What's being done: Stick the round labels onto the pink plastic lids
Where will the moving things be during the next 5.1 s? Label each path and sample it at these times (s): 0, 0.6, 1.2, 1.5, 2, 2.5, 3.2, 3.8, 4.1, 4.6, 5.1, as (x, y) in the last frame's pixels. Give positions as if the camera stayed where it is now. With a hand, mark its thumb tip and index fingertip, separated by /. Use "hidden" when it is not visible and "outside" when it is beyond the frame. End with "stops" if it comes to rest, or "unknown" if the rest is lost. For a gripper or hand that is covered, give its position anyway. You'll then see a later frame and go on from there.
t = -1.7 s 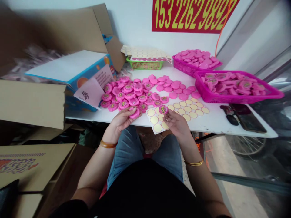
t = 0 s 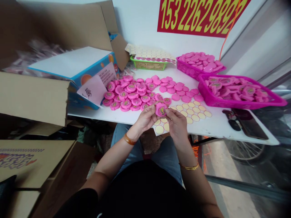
left hand: (156, 106)/(161, 104) (157, 107)/(162, 106) (157, 106)/(161, 102) (156, 106)/(160, 106) (157, 107)/(162, 105) (157, 108)/(160, 105) (157, 108)/(160, 108) (157, 110)/(157, 110) (159, 108)/(161, 108) (147, 85)/(147, 78) (169, 123)/(164, 109)
right hand: (167, 110)/(168, 110) (166, 110)/(168, 110) (166, 109)/(167, 109) (167, 109)/(167, 110) (167, 109)/(167, 110) (166, 109)/(167, 110) (166, 109)/(166, 110) (161, 113)/(168, 113) (167, 110)/(169, 109) (169, 129)/(173, 118) (179, 132)/(176, 129)

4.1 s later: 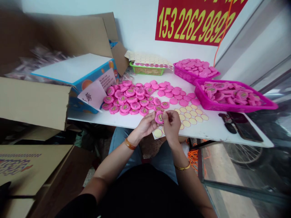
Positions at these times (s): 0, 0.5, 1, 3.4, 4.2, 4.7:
used backing sheet with yellow circles: (181, 119) (176, 119) (179, 121) (145, 61) stops
sheet of round pink labels: hidden hidden hidden (185, 88) (191, 126) (187, 123)
round pink label with faint print: hidden hidden hidden (162, 77) (159, 119) (158, 115)
round pink label with gold logo: hidden hidden hidden (166, 85) (168, 119) (165, 115)
left hand: (157, 112)/(159, 112) (146, 90)/(146, 83) (167, 127)/(162, 112) (180, 100)/(182, 103) (169, 113)/(170, 116) (162, 98)/(160, 100)
right hand: (164, 113)/(166, 113) (167, 132)/(171, 121) (177, 135)/(174, 132) (216, 120)/(203, 115) (221, 128)/(219, 127) (194, 120)/(194, 115)

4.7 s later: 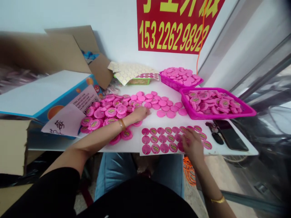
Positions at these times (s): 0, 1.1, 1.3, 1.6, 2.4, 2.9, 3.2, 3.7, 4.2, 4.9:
pink plastic lid: (161, 113) (161, 113) (161, 113) (161, 113) (161, 113) (155, 120) (157, 120) (155, 124) (151, 126) (150, 128)
round pink label with faint print: (145, 131) (150, 137) (150, 136) (154, 137) (156, 137) (154, 138) (153, 139) (166, 121) (161, 120) (159, 120)
round pink label with gold logo: (153, 131) (158, 135) hidden hidden hidden hidden hidden hidden hidden hidden
left hand: (149, 113)/(147, 114) (154, 142)/(152, 136) (155, 142)/(152, 133) (159, 143)/(155, 134) (160, 142)/(158, 129) (152, 122)/(154, 119) (156, 126)/(160, 119) (155, 135)/(156, 114) (149, 126)/(151, 121) (151, 128)/(151, 122)
right hand: (183, 135)/(182, 129) (163, 140)/(161, 134) (154, 137)/(154, 132) (158, 137)/(158, 135) (162, 138)/(159, 135) (160, 138)/(158, 137) (161, 135)/(162, 135) (158, 127)/(170, 124) (152, 129)/(166, 124) (151, 132)/(164, 123)

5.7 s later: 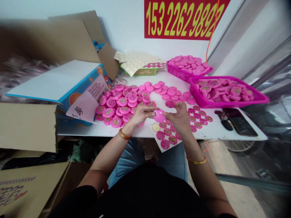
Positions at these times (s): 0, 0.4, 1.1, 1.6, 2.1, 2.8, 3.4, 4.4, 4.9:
pink plastic lid: (160, 116) (159, 113) (157, 112) (155, 109) (147, 110) (141, 117) (151, 117) (147, 117) (145, 113)
round pink label with faint print: (170, 104) (173, 106) (167, 108) (174, 106) (162, 109) (156, 106) hidden (153, 107) (161, 106)
left hand: (157, 115)/(158, 109) (155, 111)/(156, 106) (155, 117)/(158, 103) (151, 111)/(156, 105) (144, 110)/(149, 103) (142, 120)/(148, 109) (158, 125)/(160, 114) (146, 117)/(150, 110) (140, 112)/(147, 110)
right hand: (163, 113)/(176, 107) (165, 116)/(177, 110) (161, 114)/(170, 110) (175, 111)/(178, 111) (168, 110)/(168, 110) (164, 104)/(163, 104) (160, 107)/(158, 108) (157, 108)/(158, 105) (165, 106)/(166, 106)

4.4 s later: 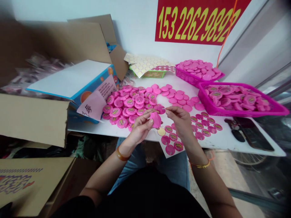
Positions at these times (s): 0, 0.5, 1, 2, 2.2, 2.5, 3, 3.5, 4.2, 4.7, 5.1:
pink plastic lid: (155, 121) (154, 115) (158, 115) (159, 116) (159, 116) (159, 117) (160, 117) (160, 117) (162, 117) (165, 125) (159, 133)
round pink label with faint print: (162, 111) (170, 111) (159, 115) (159, 116) (160, 116) (160, 116) (160, 116) (161, 116) (162, 116) (165, 125) (159, 133)
left hand: (154, 121)/(158, 113) (148, 115)/(155, 113) (154, 115)/(160, 106) (156, 118)/(161, 107) (156, 118)/(160, 108) (156, 117)/(160, 108) (158, 118)/(161, 108) (158, 118)/(162, 108) (159, 118)/(163, 109) (162, 125)/(168, 118) (162, 134)/(164, 129)
right hand: (166, 112)/(166, 109) (175, 110)/(175, 110) (164, 116)/(166, 116) (163, 117)/(165, 117) (163, 117)/(164, 117) (163, 117)/(164, 117) (164, 116)/(165, 116) (165, 116)/(166, 116) (162, 119)/(173, 110) (171, 125)/(171, 121) (180, 130)/(176, 127)

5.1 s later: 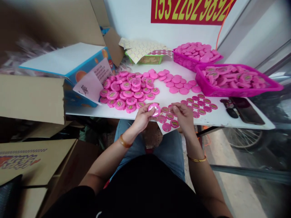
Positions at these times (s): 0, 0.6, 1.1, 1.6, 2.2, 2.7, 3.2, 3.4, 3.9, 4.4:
sheet of round pink labels: (186, 111) (186, 113) (181, 117) (183, 118) (182, 115) (181, 114) (181, 112) stops
pink plastic lid: (154, 110) (157, 133) (151, 133) hidden hidden (155, 127) (150, 125) (146, 120) (135, 108) (144, 111)
round pink label with gold logo: (165, 110) (168, 114) (165, 125) (170, 123) (169, 119) (168, 118) (169, 114) (168, 110) (169, 105) (164, 105)
left hand: (157, 109)/(159, 106) (168, 128)/(165, 131) (165, 128)/(162, 133) (171, 129)/(167, 131) (168, 125)/(169, 126) (168, 125)/(168, 125) (159, 127)/(159, 126) (154, 113)/(153, 108) (136, 100)/(143, 105) (148, 105)/(150, 107)
right hand: (175, 107)/(172, 105) (172, 120)/(169, 116) (175, 128)/(169, 125) (173, 121)/(170, 117) (173, 117)/(170, 116) (173, 116)/(169, 115) (172, 114)/(172, 113) (173, 109)/(173, 111) (174, 105)/(174, 105) (171, 104)/(170, 105)

